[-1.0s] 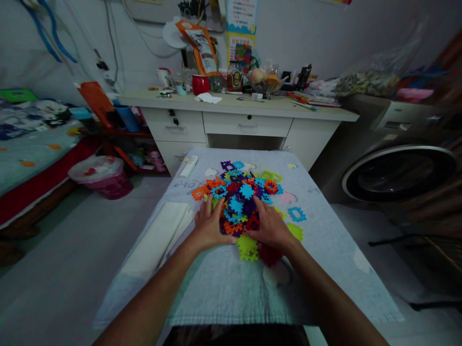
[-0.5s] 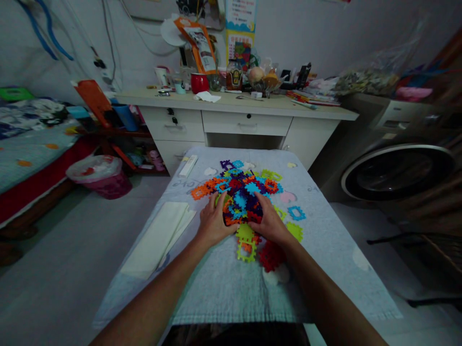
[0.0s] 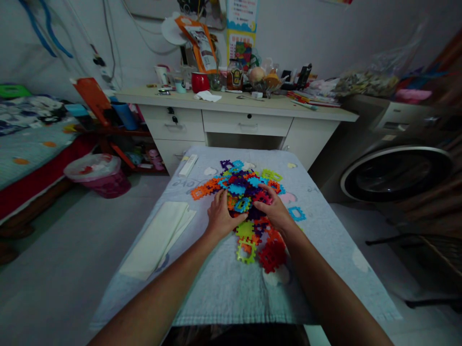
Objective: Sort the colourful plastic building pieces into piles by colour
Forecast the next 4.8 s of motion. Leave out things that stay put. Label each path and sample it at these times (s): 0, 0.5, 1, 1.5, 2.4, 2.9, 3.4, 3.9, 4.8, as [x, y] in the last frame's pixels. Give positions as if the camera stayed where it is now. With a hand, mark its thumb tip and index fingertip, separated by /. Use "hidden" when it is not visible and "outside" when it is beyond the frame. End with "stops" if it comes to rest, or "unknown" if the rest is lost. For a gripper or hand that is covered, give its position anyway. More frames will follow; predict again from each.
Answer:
left hand: [244, 215]/[228, 189] [231, 205]/[224, 192] [220, 191]/[210, 181] [217, 190]/[212, 183] [214, 187]/[209, 182] [215, 187]/[213, 181] [207, 184]/[206, 180] [214, 185]/[211, 180] [220, 179]/[218, 180]
right hand: [254, 203]/[259, 186] [230, 173]/[235, 167] [240, 164]/[239, 163] [242, 176]/[247, 178] [221, 171]/[223, 165] [236, 177]/[231, 177] [213, 168]/[219, 159] [216, 182]/[210, 184] [261, 184]/[259, 176]

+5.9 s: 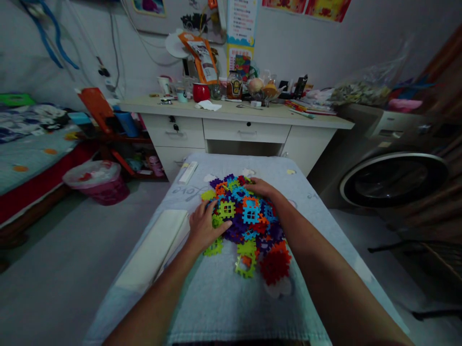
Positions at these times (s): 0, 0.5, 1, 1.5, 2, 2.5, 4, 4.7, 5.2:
pile of colourful plastic building pieces: [243, 215] [243, 220] [246, 216] [243, 212] [245, 212] [242, 206] [240, 213] stops
left hand: [228, 221]/[217, 202] [225, 218]/[219, 201] [229, 224]/[223, 203] [234, 232]/[225, 204] [235, 280]/[230, 224] [255, 252]/[247, 214] [231, 172]/[229, 177] [233, 173]/[233, 177] [210, 185]/[211, 185]
right hand: [244, 187]/[246, 184] [249, 206]/[243, 193] [260, 278]/[264, 224] [260, 218]/[263, 195] [277, 261]/[288, 220] [268, 228]/[272, 207] [277, 191]/[276, 186] [281, 191]/[276, 188] [278, 184]/[275, 184]

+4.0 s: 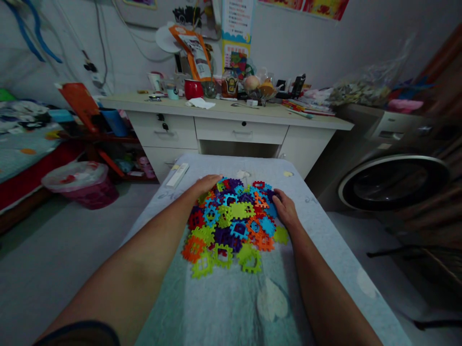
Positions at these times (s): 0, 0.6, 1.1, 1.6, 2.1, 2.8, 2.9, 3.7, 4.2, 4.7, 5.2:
left hand: [224, 176]/[222, 180] [224, 177]/[226, 181] [199, 190]/[201, 189] [211, 196]/[212, 195] [206, 191]/[203, 190] [203, 206]/[201, 201] [205, 210]/[202, 203] [210, 210]/[208, 202] [211, 210]/[210, 204] [211, 210]/[208, 202] [209, 207]/[207, 201]
right hand: [273, 196]/[272, 190] [277, 197]/[272, 193] [275, 188]/[271, 188] [240, 184]/[241, 187] [256, 184]/[253, 187] [271, 201]/[268, 198] [267, 206]/[263, 199] [269, 201]/[264, 193] [273, 198]/[268, 195] [283, 217]/[282, 209] [284, 202]/[280, 200]

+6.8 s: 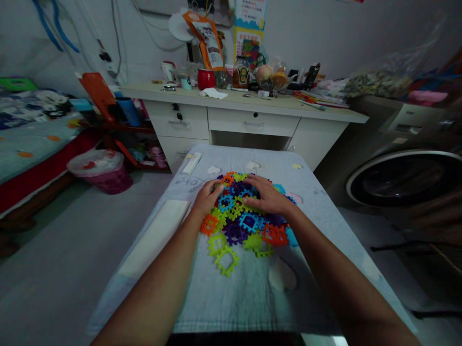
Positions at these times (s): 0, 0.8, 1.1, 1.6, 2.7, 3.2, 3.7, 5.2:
pile of colourful plastic building pieces: [243, 214] [249, 209] [250, 208] [247, 211] stops
solid purple building piece: [279, 211] [279, 211] [279, 211] [281, 215] [259, 161] [255, 163] stops
left hand: [222, 187]/[222, 182] [223, 188]/[223, 185] [224, 189]/[223, 185] [227, 186]/[223, 182] [227, 180]/[227, 177] [224, 176]/[225, 176] [228, 181]/[231, 179] [228, 180]/[227, 178]
right hand: [242, 202]/[241, 182] [233, 237]/[228, 213] [234, 231]/[230, 210] [279, 222]/[281, 212] [262, 162]/[264, 160] [266, 175]/[263, 172] [269, 183]/[268, 181] [281, 216]/[280, 189]

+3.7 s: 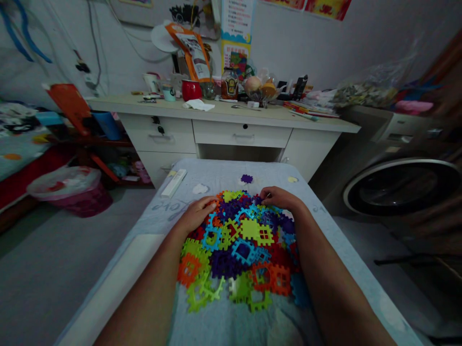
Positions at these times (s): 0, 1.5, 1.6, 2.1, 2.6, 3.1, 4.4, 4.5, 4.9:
light blue building piece: hidden hidden hidden [272, 205] [302, 201] [298, 205] hidden hidden hidden
purple window building piece: hidden hidden hidden hidden hidden hidden [282, 201] [283, 200] [263, 187]
right hand: [263, 204]/[263, 202] [279, 249]/[277, 213] [280, 239]/[275, 215] [275, 209]/[275, 205] [305, 199]/[306, 198] [299, 203]/[300, 204] [289, 198]/[285, 196] [289, 199]/[286, 195] [267, 189]/[267, 185]

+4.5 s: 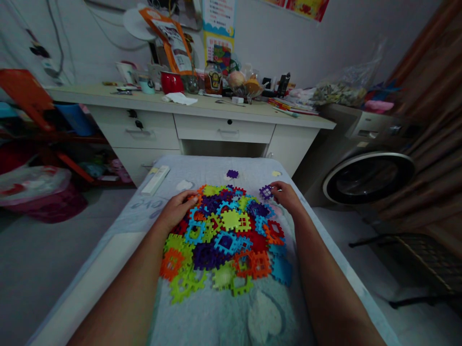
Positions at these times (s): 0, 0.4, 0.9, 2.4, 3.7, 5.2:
purple window building piece: [266, 192] [247, 181] [235, 174] stops
red frame building piece: hidden hidden hidden [256, 176] [280, 184] [293, 220]
right hand: [271, 191]/[268, 188] [252, 183]/[251, 179] [244, 183]/[242, 179] [258, 178]/[261, 175] [282, 187]/[287, 184] [276, 205]/[282, 194]

